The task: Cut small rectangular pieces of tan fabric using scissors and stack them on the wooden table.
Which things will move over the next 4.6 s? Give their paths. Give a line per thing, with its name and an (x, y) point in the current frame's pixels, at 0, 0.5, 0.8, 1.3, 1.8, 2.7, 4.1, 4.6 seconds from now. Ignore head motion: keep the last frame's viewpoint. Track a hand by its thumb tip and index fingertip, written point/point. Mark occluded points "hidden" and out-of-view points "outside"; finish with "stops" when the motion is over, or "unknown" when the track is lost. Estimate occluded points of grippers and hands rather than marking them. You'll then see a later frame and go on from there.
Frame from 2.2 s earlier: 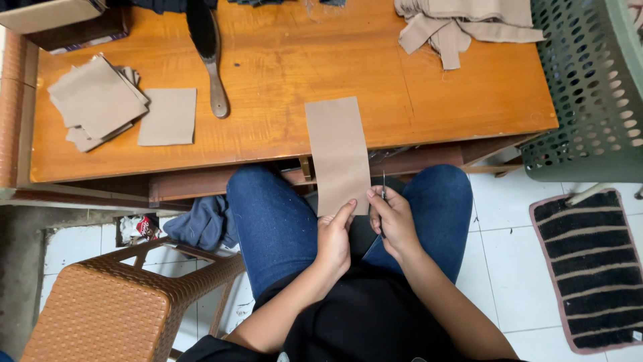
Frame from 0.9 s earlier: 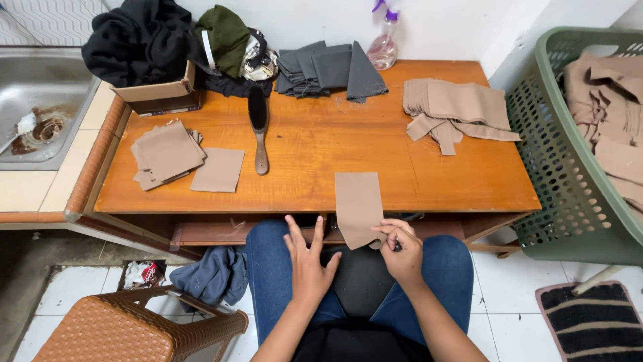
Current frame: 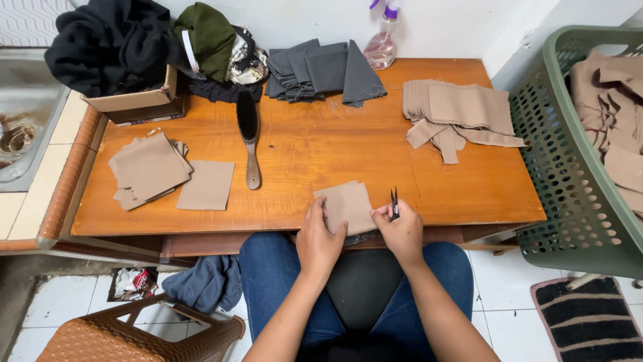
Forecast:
tan fabric rectangle: (347, 208) (344, 212) (345, 213) (346, 218) (360, 267) (390, 361) outside outside
black thread snip scissors: (395, 203) (386, 200) (380, 191) (387, 194) (412, 242) (467, 332) outside outside
left hand: (344, 225)/(324, 199) (343, 231)/(325, 213) (339, 232)/(324, 215) (338, 231)/(313, 229) (357, 264)/(354, 243) (384, 354)/(379, 348) (385, 361)/(402, 354) outside
right hand: (373, 214)/(387, 220) (366, 213)/(378, 214) (364, 209)/(372, 207) (364, 210)/(382, 211) (380, 248)/(408, 254) (413, 353)/(461, 349) outside (412, 357)/outside

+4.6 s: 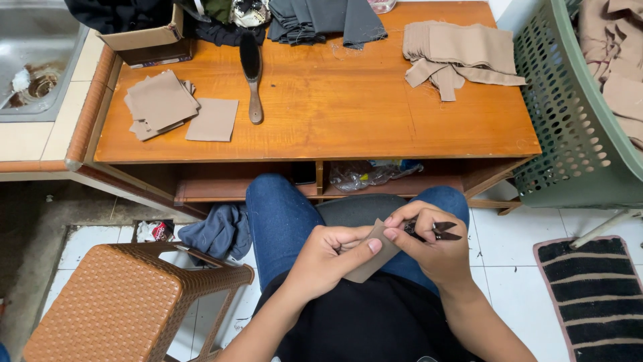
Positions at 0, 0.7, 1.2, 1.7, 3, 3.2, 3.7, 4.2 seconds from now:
tan fabric rectangle: (372, 257) (369, 264) (370, 252) (367, 228) (209, 132) (209, 135) (233, 118) (222, 130)
black thread snip scissors: (439, 231) (423, 234) (446, 232) (441, 203) (211, 94) (216, 101) (239, 72) (229, 90)
folded tan fabric square: (212, 120) (212, 120) (212, 120) (212, 120) hidden hidden (225, 143) hidden
left hand: (377, 241)/(391, 235) (376, 244)/(382, 251) (354, 231)/(366, 230) (353, 226)/(357, 214) (206, 131)/(177, 119) (207, 125)/(174, 115) (221, 141)/(209, 131) (222, 141)/(199, 134)
right hand: (389, 232)/(432, 245) (380, 241)/(424, 247) (393, 240)/(441, 248) (395, 219)/(429, 218) (215, 102)/(220, 95) (226, 105)/(225, 99) (228, 77)/(236, 75) (228, 99)/(238, 96)

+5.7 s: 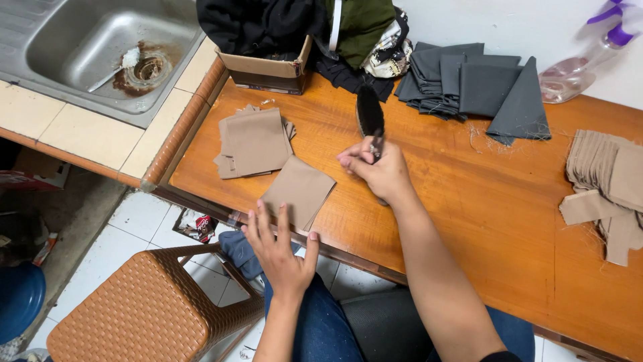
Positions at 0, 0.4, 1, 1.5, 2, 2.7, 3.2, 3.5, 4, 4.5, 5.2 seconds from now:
black thread snip scissors: (377, 147) (516, 286) outside (637, 336) (639, 165) outside outside outside outside outside outside
left hand: (313, 229)/(287, 203) (347, 216)/(332, 172) (349, 219)/(332, 173) (347, 214)/(329, 171) (341, 206)/(325, 167) stops
right hand: (342, 159)/(371, 164) (471, 273)/(504, 290) outside (610, 303)/(629, 347) (623, 171)/(628, 186) (629, 172)/outside (628, 174)/outside (628, 173)/outside (628, 180)/outside (617, 199)/outside (634, 190)/outside

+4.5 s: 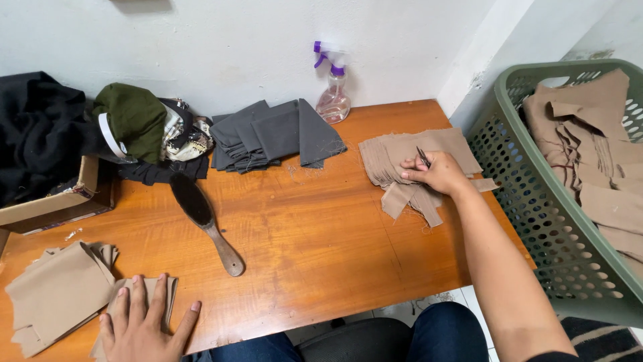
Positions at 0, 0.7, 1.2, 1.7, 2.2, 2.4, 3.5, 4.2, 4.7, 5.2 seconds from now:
black thread snip scissors: (423, 159) (432, 153) (442, 155) (442, 158) (441, 158) (407, 258) (428, 358) outside (488, 342) outside
tan fabric rectangle: (434, 151) (438, 153) (442, 151) (440, 152) (442, 140) (407, 211) (379, 331) outside outside outside
left hand: (196, 305)/(161, 274) (197, 304)/(162, 275) (197, 305)/(162, 274) (197, 305)/(161, 274) (195, 305)/(161, 275) (187, 314)/(152, 287) outside outside outside outside
right hand: (404, 176)/(429, 171) (410, 165)/(432, 167) (416, 165)/(435, 167) (420, 163)/(436, 168) (435, 155)/(438, 170) (410, 238)/(404, 254) outside outside (447, 329)/(466, 354) outside

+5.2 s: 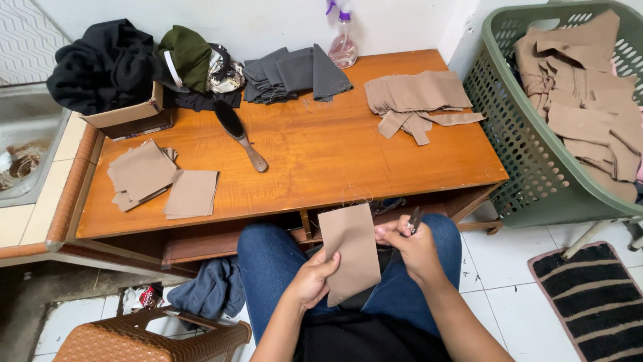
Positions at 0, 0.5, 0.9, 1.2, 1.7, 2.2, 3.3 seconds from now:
black thread snip scissors: (414, 221) (397, 241) (401, 234) (412, 228) (420, 225) (429, 224) (433, 231)
tan fabric rectangle: (350, 253) (325, 245) (343, 256) (338, 249) (343, 256) (346, 257) (337, 253)
left hand: (339, 254)/(348, 238) (296, 236)/(308, 216) (339, 256)/(338, 238) (336, 259)/(337, 245) (337, 264)/(340, 251) (341, 274)/(342, 254) (329, 267)/(327, 243)
right hand: (381, 231)/(408, 238) (366, 263)/(397, 258) (369, 255)/(401, 252) (380, 242)/(408, 246) (389, 233)/(414, 241) (394, 231)/(421, 243) (396, 236)/(428, 247)

